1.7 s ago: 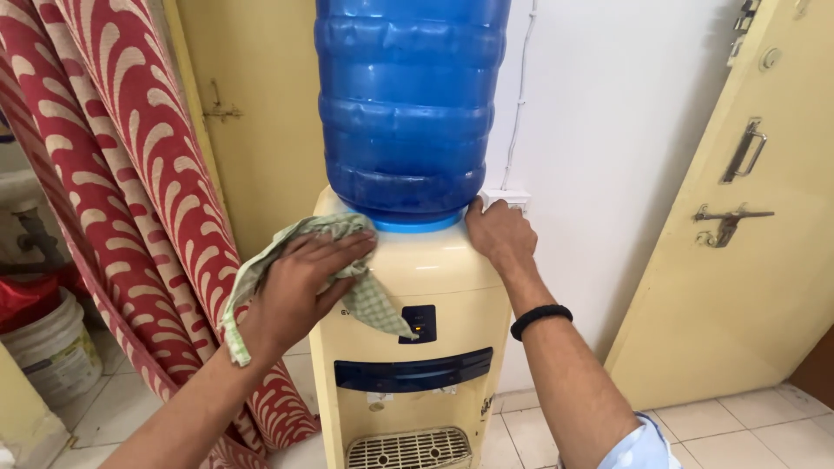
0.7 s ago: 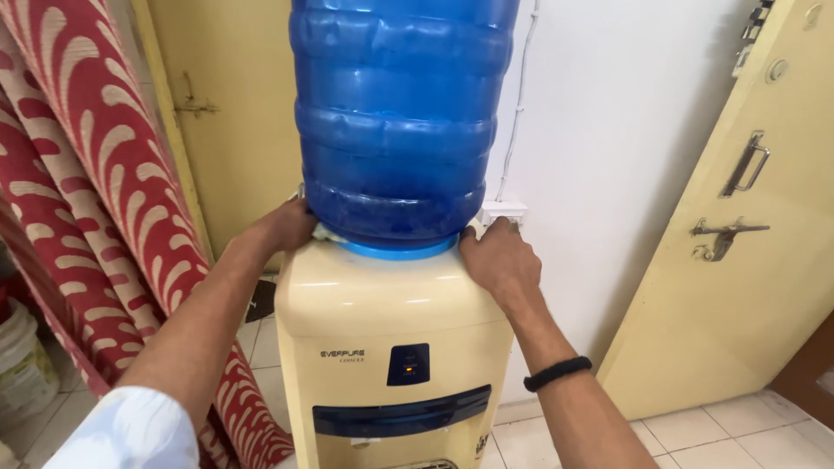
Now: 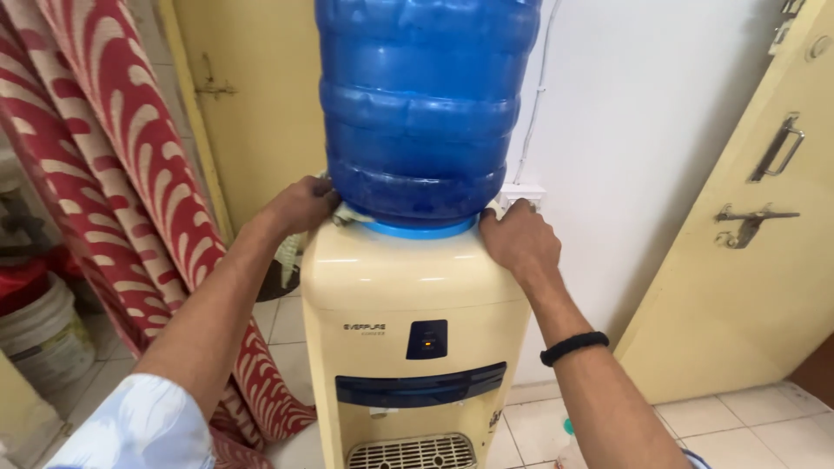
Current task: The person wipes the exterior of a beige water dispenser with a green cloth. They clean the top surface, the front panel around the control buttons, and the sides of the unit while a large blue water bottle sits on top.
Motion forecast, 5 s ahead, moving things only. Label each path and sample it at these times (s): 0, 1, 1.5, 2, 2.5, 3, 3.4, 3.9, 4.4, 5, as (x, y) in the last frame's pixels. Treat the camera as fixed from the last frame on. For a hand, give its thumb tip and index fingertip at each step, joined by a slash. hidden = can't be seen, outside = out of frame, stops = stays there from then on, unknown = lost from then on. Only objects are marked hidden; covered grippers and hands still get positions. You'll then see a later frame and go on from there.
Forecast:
green checkered cloth: (319, 219) (355, 371) (394, 387) (405, 316) (442, 303) (433, 357) (439, 299) (444, 289) (452, 289) (500, 355)
left hand: (337, 193)/(335, 195) (367, 417)/(410, 377) (428, 399)/(450, 370) (420, 354)/(459, 320) (469, 332)/(499, 293) (448, 386)/(466, 351) (455, 330)/(500, 279) (470, 310)/(507, 272) (486, 307)/(501, 252) (542, 364)/(543, 340)

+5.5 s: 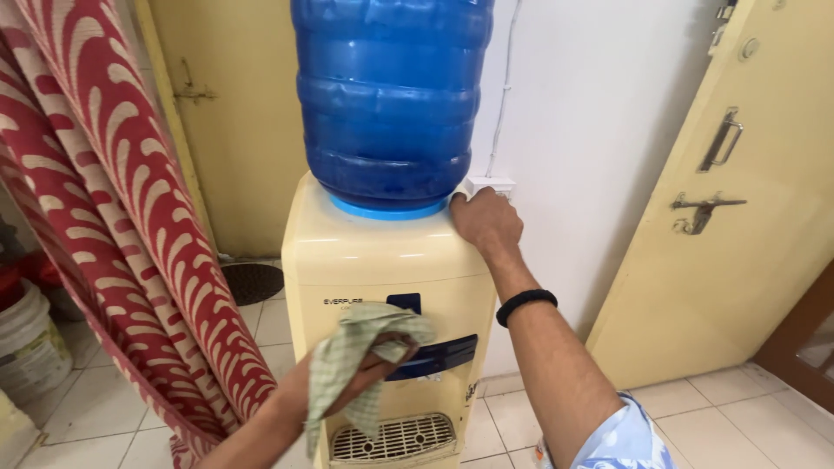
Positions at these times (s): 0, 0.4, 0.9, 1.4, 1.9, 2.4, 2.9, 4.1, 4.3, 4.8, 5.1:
green checkered cloth: (358, 349) (315, 322) (406, 251) (331, 251) (340, 253) (399, 254) (344, 247) (309, 302) (337, 329) (397, 317) (399, 336)
left hand: (397, 365)/(412, 335) (332, 340)/(371, 302) (438, 272)/(450, 222) (372, 278)/(377, 227) (377, 285)/(394, 239) (439, 283)/(451, 233) (392, 273)/(387, 222) (326, 321)/(369, 283) (369, 363)/(381, 322) (425, 355)/(440, 315) (422, 375)/(434, 346)

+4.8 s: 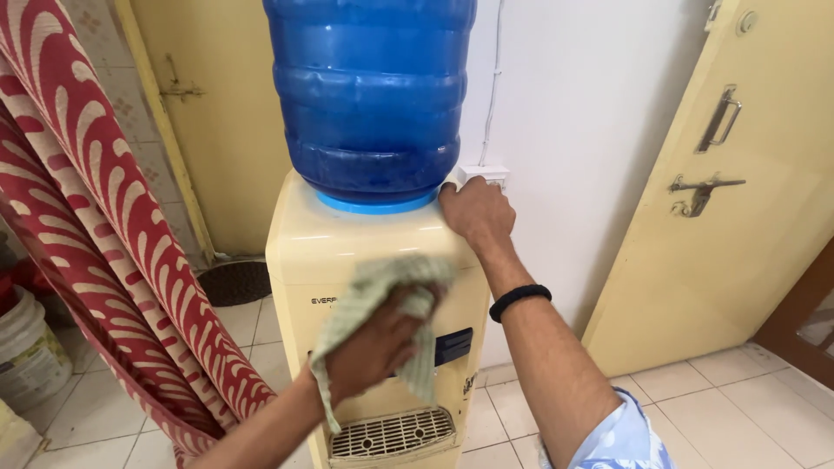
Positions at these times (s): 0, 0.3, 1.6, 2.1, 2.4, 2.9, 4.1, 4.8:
green checkered cloth: (384, 315) (387, 334) (308, 209) (297, 199) (300, 200) (273, 251) (388, 334) (397, 303)
left hand: (414, 353)/(428, 311) (412, 373)/(424, 343) (294, 194)/(301, 182) (308, 181)/(313, 172) (306, 179)/(304, 172) (316, 277)/(328, 257) (371, 371)/(383, 327) (369, 329)/(415, 295)

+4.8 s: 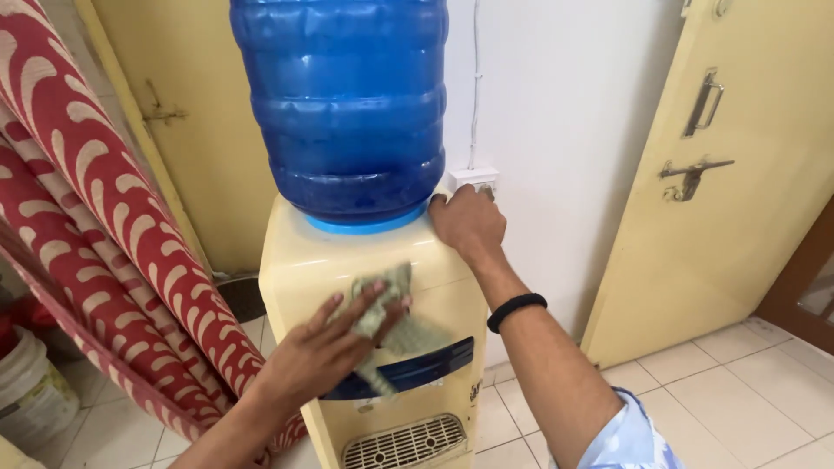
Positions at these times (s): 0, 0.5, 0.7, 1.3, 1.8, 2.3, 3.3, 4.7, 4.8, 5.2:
green checkered cloth: (388, 317) (399, 310) (395, 289) (408, 270) (411, 283) (409, 343) (340, 243) (366, 362) (334, 354) (394, 354)
left hand: (362, 344)/(405, 308) (371, 334)/(414, 306) (373, 313)/(411, 278) (384, 300)/(419, 262) (395, 318)/(428, 282) (383, 378)/(376, 359) (317, 257)/(303, 213) (348, 393)/(368, 354) (331, 386)/(345, 339) (388, 400)/(388, 342)

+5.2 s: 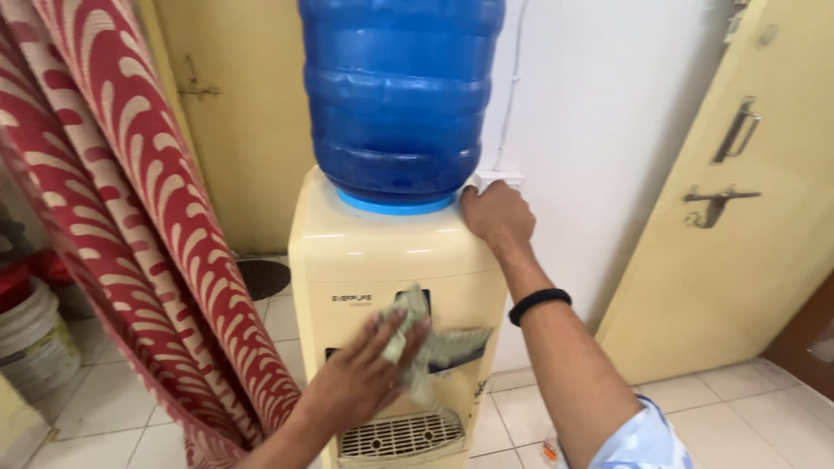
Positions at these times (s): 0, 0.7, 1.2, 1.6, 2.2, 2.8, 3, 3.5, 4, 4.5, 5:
green checkered cloth: (420, 341) (398, 347) (350, 324) (345, 279) (425, 269) (451, 272) (455, 289) (443, 271) (411, 241) (452, 278) (386, 233)
left hand: (410, 387)/(416, 329) (387, 398)/(400, 337) (359, 370)/(344, 307) (359, 330)/(342, 264) (434, 320)/(433, 254) (453, 324)/(463, 261) (457, 346)/(460, 288) (416, 309)/(451, 264) (387, 250)/(421, 216) (409, 290)/(402, 248) (329, 247)/(336, 224)
right hand: (469, 191)/(491, 203) (473, 193)/(490, 205) (473, 193)/(492, 205) (472, 192)/(490, 207) (476, 190)/(490, 208) (477, 190)/(494, 207) (478, 190)/(494, 206) (478, 190)/(494, 206) (502, 189)/(509, 185) (459, 283)/(459, 258) (367, 273)/(370, 235)

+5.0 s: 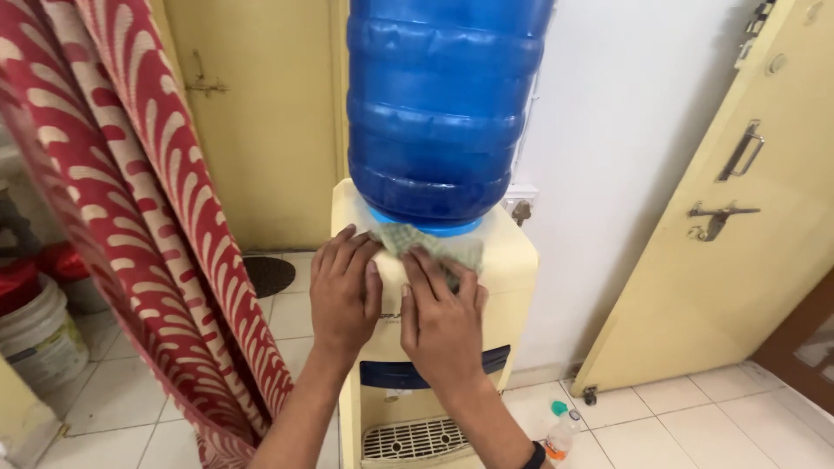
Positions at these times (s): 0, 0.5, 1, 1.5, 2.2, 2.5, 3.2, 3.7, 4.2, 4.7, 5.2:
green checkered cloth: (427, 251) (465, 252) (506, 256) (425, 266) (485, 301) (457, 265) (448, 289) (454, 265) (482, 264) (478, 260) (473, 267)
right hand: (409, 289)/(412, 252) (472, 264)/(458, 239) (484, 267)/(493, 231) (406, 310)/(413, 263) (447, 323)/(473, 282) (422, 295)/(450, 248) (425, 326)/(449, 277) (415, 290)/(439, 237) (445, 276)/(479, 230) (442, 277)/(482, 230) (446, 287)/(484, 243)

